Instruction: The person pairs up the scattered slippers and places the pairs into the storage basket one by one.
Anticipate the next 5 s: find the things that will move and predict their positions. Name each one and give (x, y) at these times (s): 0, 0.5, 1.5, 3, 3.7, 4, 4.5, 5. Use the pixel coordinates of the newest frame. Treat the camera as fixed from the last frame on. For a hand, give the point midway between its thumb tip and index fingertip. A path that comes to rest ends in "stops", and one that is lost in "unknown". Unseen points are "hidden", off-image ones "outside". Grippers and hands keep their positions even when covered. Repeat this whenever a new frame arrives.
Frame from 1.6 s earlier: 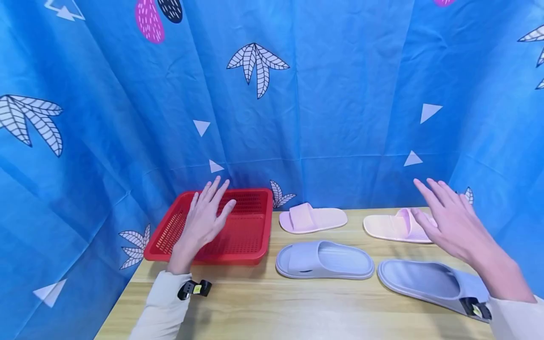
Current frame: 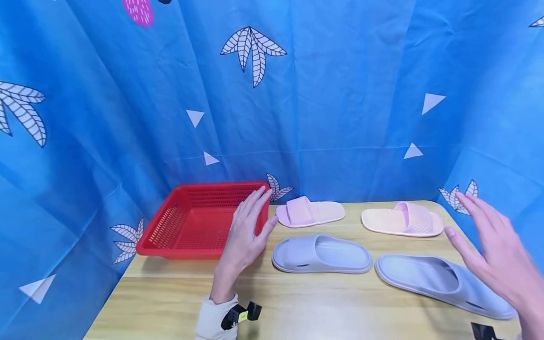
left hand: (271, 207) (289, 217) (307, 228) (314, 245) (315, 255) stops
right hand: (452, 211) (466, 214) (448, 229) (435, 267) (434, 278) (434, 276) (438, 280) (435, 283)

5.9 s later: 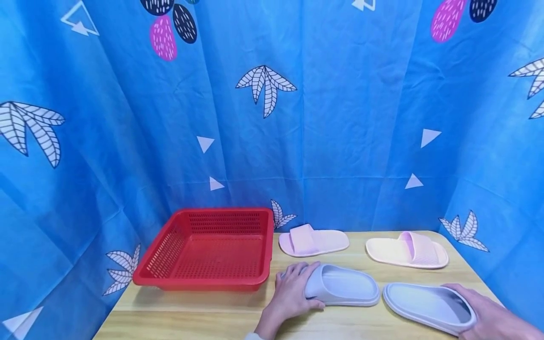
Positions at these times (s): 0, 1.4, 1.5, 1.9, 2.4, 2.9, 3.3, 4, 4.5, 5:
gray-blue slipper: (329, 284) (334, 243) (332, 238) (318, 230) (311, 226) (299, 219) (293, 219) (292, 218) (300, 220) (304, 224)
gray-blue slipper: (443, 308) (462, 265) (464, 263) (464, 250) (467, 242) (469, 237) (470, 233) (461, 229) (451, 229) (445, 231)
left hand: (321, 283) (319, 245) (316, 241) (302, 233) (292, 230) (278, 226) (272, 226) (270, 226) (278, 227) (282, 233)
right hand: (445, 310) (468, 272) (470, 269) (472, 257) (476, 251) (480, 248) (479, 244) (481, 236) (468, 236) (466, 239)

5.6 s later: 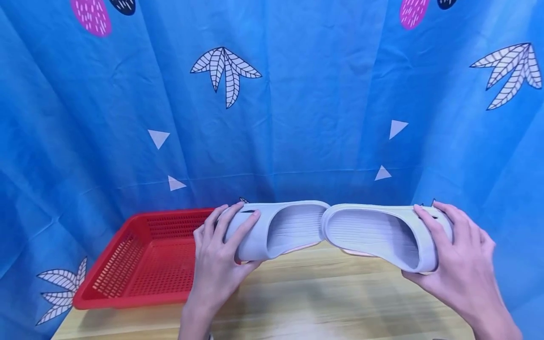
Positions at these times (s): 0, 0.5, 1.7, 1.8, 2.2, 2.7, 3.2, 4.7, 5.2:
gray-blue slipper: (274, 230) (278, 230) (278, 235) (278, 236) (282, 238) (287, 240) (292, 242) (300, 249) (302, 250)
gray-blue slipper: (391, 235) (378, 235) (351, 245) (350, 246) (349, 248) (340, 251) (334, 253) (328, 257) (328, 259)
left hand: (257, 238) (261, 238) (270, 242) (271, 242) (276, 244) (282, 248) (286, 249) (295, 256) (297, 258)
right hand: (405, 240) (403, 246) (384, 254) (382, 254) (383, 254) (373, 255) (363, 256) (347, 259) (344, 261)

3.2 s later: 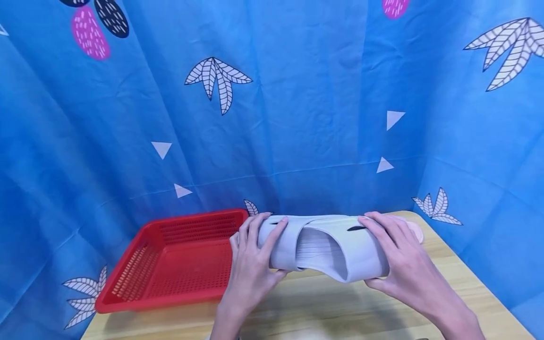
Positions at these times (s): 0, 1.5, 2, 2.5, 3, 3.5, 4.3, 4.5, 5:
gray-blue slipper: (291, 240) (300, 246) (301, 247) (302, 246) (302, 243) (307, 239) stops
left hand: (285, 247) (295, 253) (297, 255) (297, 253) (284, 252) (253, 251) (195, 272) (183, 278) (163, 289)
right hand: (360, 250) (346, 254) (343, 256) (343, 253) (349, 250) (349, 248) (352, 246) stops

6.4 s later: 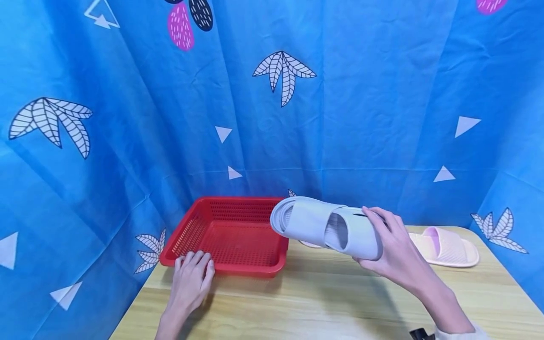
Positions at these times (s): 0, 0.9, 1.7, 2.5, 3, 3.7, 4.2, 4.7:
gray-blue slipper: (314, 222) (276, 215) (248, 219) (224, 234) (215, 248) (217, 251) stops
gray-blue slipper: (341, 230) (301, 217) (272, 215) (246, 227) (237, 241) (239, 249) (241, 250) (243, 254)
right hand: (357, 236) (310, 222) (275, 218) (247, 228) (237, 241) (243, 254) (245, 254) (245, 247)

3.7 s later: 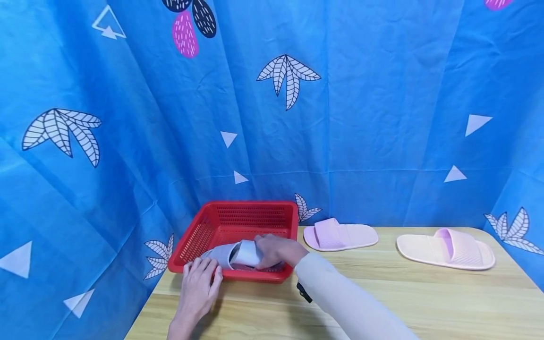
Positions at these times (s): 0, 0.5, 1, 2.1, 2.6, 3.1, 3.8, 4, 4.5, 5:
gray-blue slipper: (246, 254) (249, 256) (250, 260) (279, 263) stops
left hand: (216, 268) (215, 267) (218, 265) (259, 241) (281, 233) (302, 228) (333, 219) (336, 217) stops
right hand: (250, 257) (252, 258) (252, 251) (303, 241) (337, 236) (370, 234) (417, 230) (425, 228) (433, 228) (435, 231)

